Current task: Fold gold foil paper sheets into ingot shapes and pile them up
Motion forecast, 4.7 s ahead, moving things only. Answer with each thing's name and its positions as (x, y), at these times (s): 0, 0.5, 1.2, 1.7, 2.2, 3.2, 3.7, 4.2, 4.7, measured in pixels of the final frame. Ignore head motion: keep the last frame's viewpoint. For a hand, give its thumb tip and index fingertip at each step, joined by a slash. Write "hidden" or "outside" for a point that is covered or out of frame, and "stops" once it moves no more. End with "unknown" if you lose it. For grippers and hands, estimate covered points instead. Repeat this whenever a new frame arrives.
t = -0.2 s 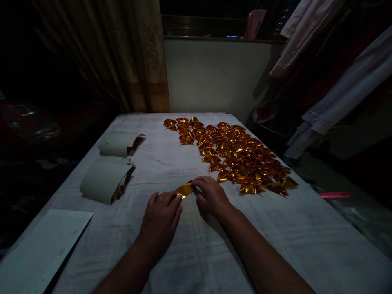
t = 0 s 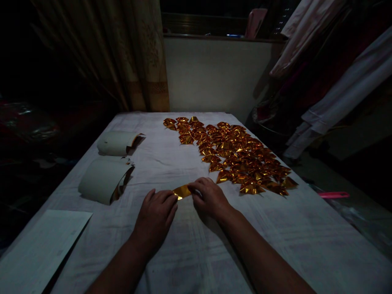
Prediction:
left hand: (174, 205)/(179, 199) (175, 202)/(177, 194) (174, 204)/(181, 199) (177, 210)/(184, 198) (176, 216)/(183, 200) (177, 214)/(186, 201) stops
right hand: (195, 194)/(187, 188) (192, 200)/(182, 190) (182, 199)/(180, 198) (187, 200)/(186, 199) (186, 196)/(188, 198) (185, 195)/(189, 194) stops

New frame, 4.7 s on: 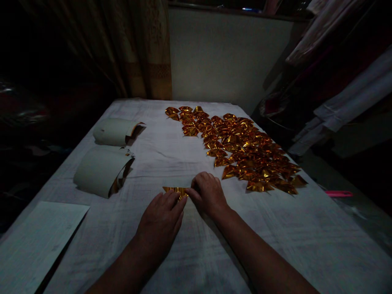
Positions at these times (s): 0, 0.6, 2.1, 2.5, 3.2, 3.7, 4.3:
left hand: (180, 210)/(189, 200) (180, 210)/(189, 201) (175, 202)/(175, 193) (172, 199)/(175, 198) (170, 196)/(171, 195) stops
right hand: (187, 187)/(192, 189) (187, 189)/(192, 188) (182, 199)/(183, 194) (187, 201)/(184, 196) (189, 192)/(190, 195) stops

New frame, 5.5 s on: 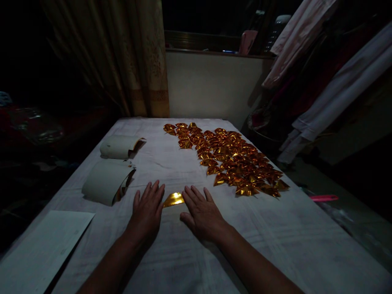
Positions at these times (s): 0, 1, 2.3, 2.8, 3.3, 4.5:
gold foil paper sheet: (175, 199) (175, 199) (179, 212) (177, 208) (180, 195) (182, 195)
left hand: (159, 201)/(164, 187) (165, 209)/(166, 209) (172, 220)/(178, 198) (167, 207)/(174, 196) (176, 211)/(183, 205) (176, 217)/(186, 206)
right hand: (179, 215)/(181, 193) (180, 213)/(181, 193) (191, 207)/(182, 200) (183, 210)/(179, 209) (184, 206)/(182, 206) (186, 202)/(187, 205)

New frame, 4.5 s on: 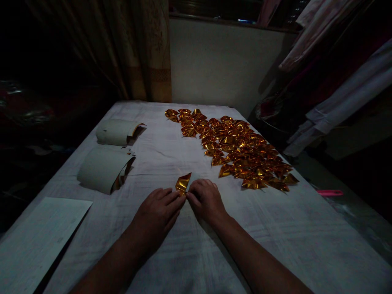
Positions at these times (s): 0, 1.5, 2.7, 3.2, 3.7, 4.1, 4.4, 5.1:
left hand: (178, 209)/(188, 197) (176, 207)/(184, 202) (179, 205)/(184, 199) (183, 211)/(190, 202) (183, 213)/(193, 200) (183, 213)/(189, 205) (183, 213)/(189, 208) (183, 213)/(193, 201)
right hand: (188, 193)/(189, 196) (203, 186)/(197, 178) (188, 201)/(183, 197) (193, 198)/(192, 198) (194, 195)/(193, 194) (192, 200)/(188, 198) (191, 199)/(192, 199) (196, 192)/(193, 191)

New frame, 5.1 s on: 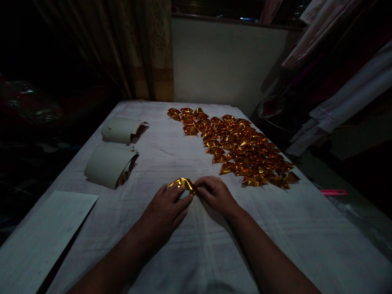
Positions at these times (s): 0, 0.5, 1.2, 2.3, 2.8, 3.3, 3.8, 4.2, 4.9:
left hand: (184, 208)/(194, 197) (184, 208)/(193, 197) (182, 208)/(190, 204) (169, 197)/(173, 193) (171, 199)/(175, 195) (171, 199)/(177, 193) (170, 198)/(177, 193) (170, 193)/(174, 194) (172, 189)/(172, 191)
right hand: (197, 188)/(194, 187) (192, 192)/(192, 191) (191, 193)/(192, 190) (194, 194)/(189, 189) (191, 192)/(189, 190) (185, 205)/(186, 196) (184, 195)/(184, 192) (185, 197)/(185, 192) (191, 189)/(190, 191)

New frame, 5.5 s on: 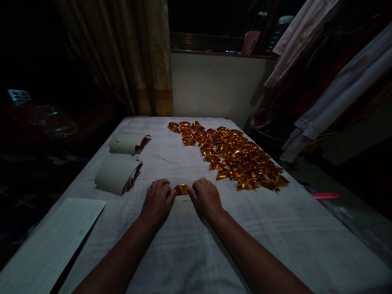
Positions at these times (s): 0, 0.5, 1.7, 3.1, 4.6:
left hand: (174, 191)/(171, 195) (170, 190)/(172, 191) (175, 195)/(176, 191) (182, 214)/(188, 200) (178, 191)/(179, 190)
right hand: (190, 188)/(193, 191) (191, 188)/(187, 182) (188, 199)/(185, 189) (193, 207)/(190, 190) (194, 189)/(193, 188)

